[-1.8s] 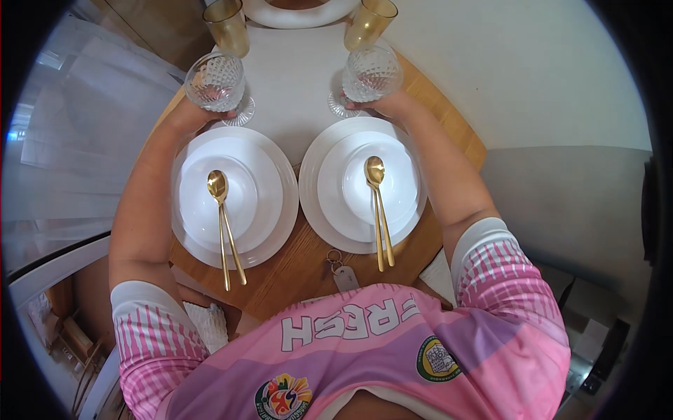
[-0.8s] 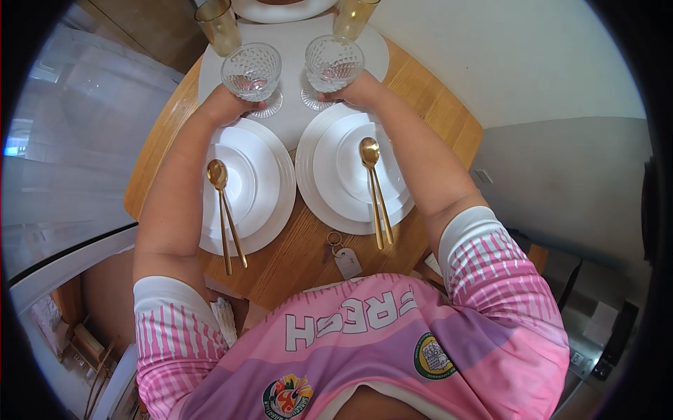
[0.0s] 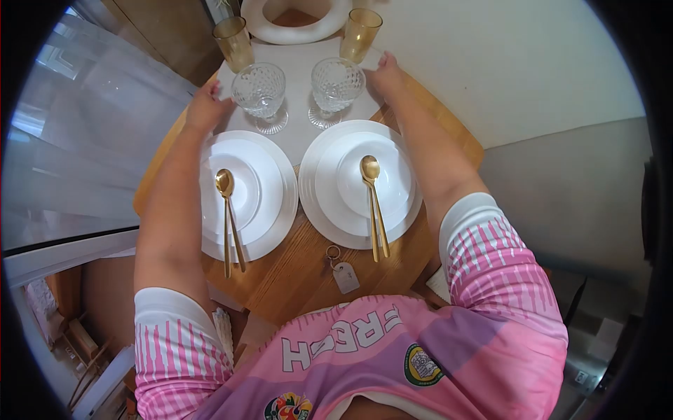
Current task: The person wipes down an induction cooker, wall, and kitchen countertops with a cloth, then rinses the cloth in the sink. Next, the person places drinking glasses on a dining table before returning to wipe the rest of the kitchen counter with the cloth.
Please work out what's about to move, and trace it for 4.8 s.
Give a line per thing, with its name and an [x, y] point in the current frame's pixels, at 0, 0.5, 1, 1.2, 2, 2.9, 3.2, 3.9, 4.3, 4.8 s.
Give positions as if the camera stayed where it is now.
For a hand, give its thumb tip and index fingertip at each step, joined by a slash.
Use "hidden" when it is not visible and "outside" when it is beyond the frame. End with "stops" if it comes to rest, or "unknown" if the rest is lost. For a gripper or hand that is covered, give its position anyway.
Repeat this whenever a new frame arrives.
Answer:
amber tumbler: [233, 44] [234, 40] [240, 53] [238, 52] [237, 57] hidden hidden hidden hidden hidden
amber tumbler: [360, 36] [353, 34] [347, 43] [349, 42] [334, 43] hidden hidden hidden hidden hidden
pump bottle of yellow dish soap: hidden hidden hidden hidden hidden outside outside [512, 409] [505, 375] [502, 394]
left hand: [235, 102]/[223, 87] [256, 59]/[231, 47] [258, 75]/[240, 56] [255, 75]/[239, 54] [260, 334]/[256, 335] [414, 382]/[412, 376] outside [507, 412]/[513, 405] [502, 380]/[505, 372] [507, 393]/[508, 386]
right hand: [356, 74]/[380, 57] [337, 59]/[355, 43] [333, 73]/[346, 56] [335, 72]/[348, 53] [422, 333]/[419, 332] outside outside outside outside outside

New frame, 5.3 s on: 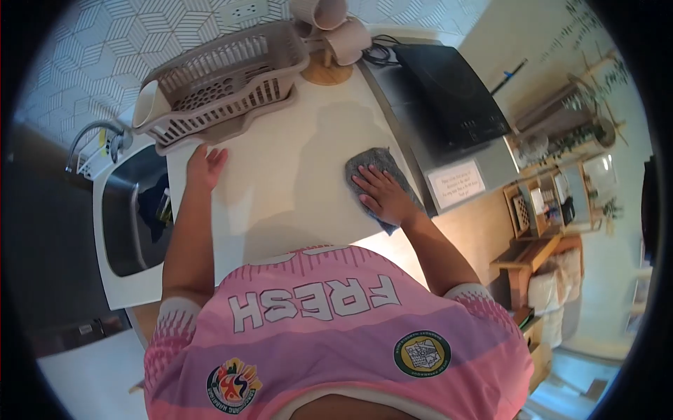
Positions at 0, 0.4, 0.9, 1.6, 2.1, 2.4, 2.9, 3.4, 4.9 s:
grey cleaning cloth: [380, 187] [383, 177] [384, 178] [387, 180] [377, 141] [379, 142] [386, 157] stops
beige plastic dish rack: [223, 89] [220, 93] [197, 123] [172, 168] [181, 165] stops
wooden mug tree with mugs: [328, 41] [328, 41] [328, 41] [328, 41] [328, 41] [333, 33] [329, 38] [295, 106] [288, 134]
ribbed beige mug: [320, 10] [320, 10] [320, 10] [320, 10] [320, 10] [320, 10] [314, 18] [267, 91] [255, 234]
left hand: [204, 145]/[207, 144] [206, 146]/[208, 151] [195, 182]/[204, 191] [154, 212]/[164, 202] [191, 46]/[193, 25] outside outside [304, 34]/[280, 29] [248, 248]/[220, 204]
right hand: [363, 199]/[357, 178] [365, 183]/[361, 162] unknown

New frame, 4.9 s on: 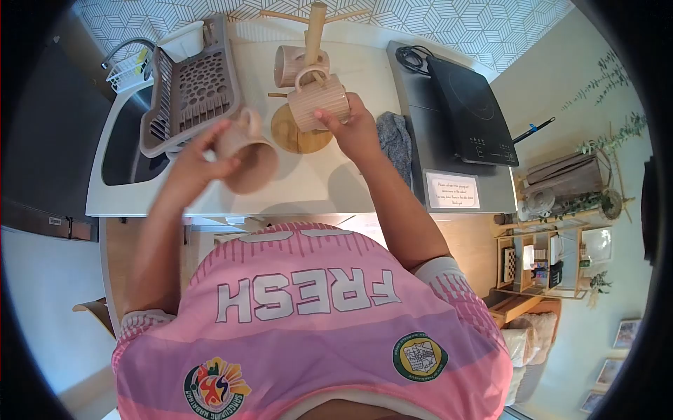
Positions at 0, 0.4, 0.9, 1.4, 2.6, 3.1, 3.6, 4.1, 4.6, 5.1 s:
grey cleaning cloth: [394, 145] [394, 145] [394, 145] [394, 145] [380, 98] [353, 64] [369, 66] [331, 58] [338, 44] [298, 88]
wooden mug tree with mugs: [308, 89] [308, 89] [308, 89] [308, 89] [303, 87] [303, 84] [305, 84] [290, 76] [267, 48] [306, 22]
ribbed beige mug: [246, 159] [277, 126] [283, 126] [284, 130] hidden hidden hidden hidden hidden hidden
left hand: [235, 160]/[227, 120] [278, 131]/[251, 117] [280, 126]/[270, 101] [250, 134]/[256, 123] [309, 40]/[309, 30] [312, 41]/[311, 40] [317, 41]/[313, 40] [286, 19]/[272, 24] outside outside
right hand: [318, 114]/[332, 103] [323, 116]/[337, 103] [321, 124]/[337, 95] [358, 137]/[371, 123] [369, 90]/[387, 85] [349, 60]/[349, 55] [362, 54]/[379, 53] [323, 48]/[331, 47] [351, 43]/[347, 30] [289, 80]/[290, 69]

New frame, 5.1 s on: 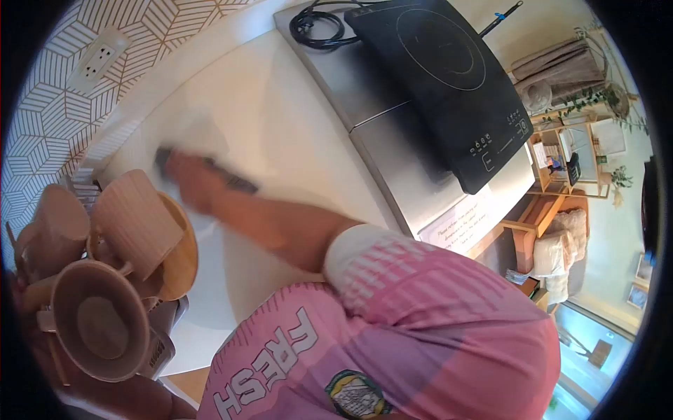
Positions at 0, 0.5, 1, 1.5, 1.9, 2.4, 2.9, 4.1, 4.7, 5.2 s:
grey cleaning cloth: [200, 172] [268, 61] [185, 117] [150, 170] [133, 174] [176, 143] [122, 181] [250, 165] [290, 224] [157, 303]
beige plastic dish rack: [160, 336] [160, 336] [160, 336] [160, 336] [160, 336] [160, 336] [110, 294] [107, 324] [95, 339] [87, 319]
wooden mug tree with mugs: [105, 268] [77, 246] [108, 157] [224, 69] [239, 92] stops
ribbed beige mug: hidden hidden hidden [187, 98] [204, 104] stops
right hand: [182, 183]/[173, 163] [244, 63]/[259, 40] [155, 149]/[151, 123] [142, 202]/[127, 181] [140, 172]/[127, 162] [163, 147]/[166, 117] [118, 191]/[111, 181] [230, 166]/[230, 147] [298, 243]/[286, 219] [163, 301]/[154, 281]

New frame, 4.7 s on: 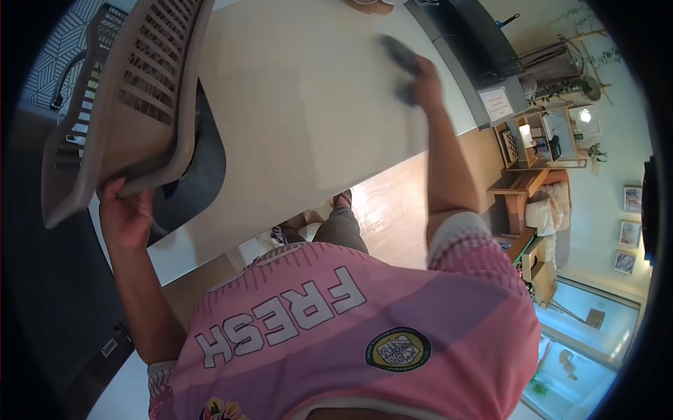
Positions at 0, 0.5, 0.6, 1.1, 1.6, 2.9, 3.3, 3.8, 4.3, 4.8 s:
grey cleaning cloth: [403, 69] [244, 108] [229, 158] [454, 137] [394, 96] [380, 53] [442, 85] [391, 63] [311, 3] [218, 29]
beige plastic dish rack: [126, 105] [125, 83] [127, 74] [150, 60] [143, 54] [143, 59] [150, 50] [121, 86] [112, 88] [83, 108]
left hand: [120, 182]/[127, 160] [114, 169]/[125, 151] [115, 168]/[129, 148] [125, 164]/[141, 143] [132, 151]/[154, 132] [147, 166]/[161, 142] [147, 155]/[164, 128] [123, 179]/[139, 147] [110, 178]/[126, 148] [92, 186]/[107, 159]
right hand: [415, 76]/[413, 54] [237, 126]/[236, 100] [221, 174]/[209, 163] [455, 119]/[459, 104] [358, 98]/[355, 81] [365, 61]/[360, 43] [425, 87]/[424, 72] [369, 61]/[374, 45] outside [198, 25]/[201, 23]

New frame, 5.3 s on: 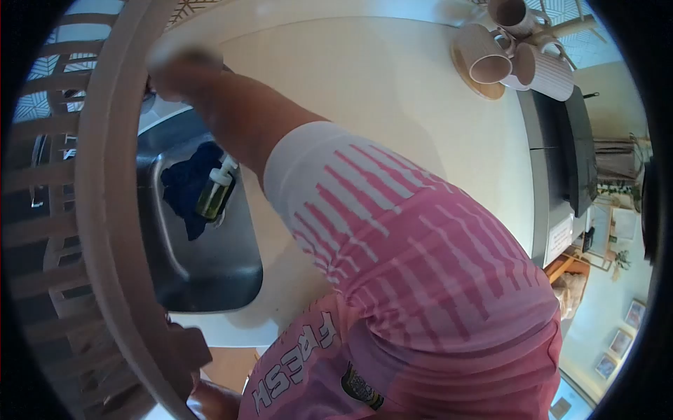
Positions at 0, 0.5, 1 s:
grey cleaning cloth: [195, 68] [291, 129] [248, 301]
beige plastic dish rack: [100, 220] [180, 212] [287, 187]
left hand: [123, 344]/[127, 318] [173, 317]/[188, 284] [285, 275]/[286, 251]
right hand: [165, 92]/[162, 88] [219, 160]/[199, 148] [268, 294]/[242, 292]

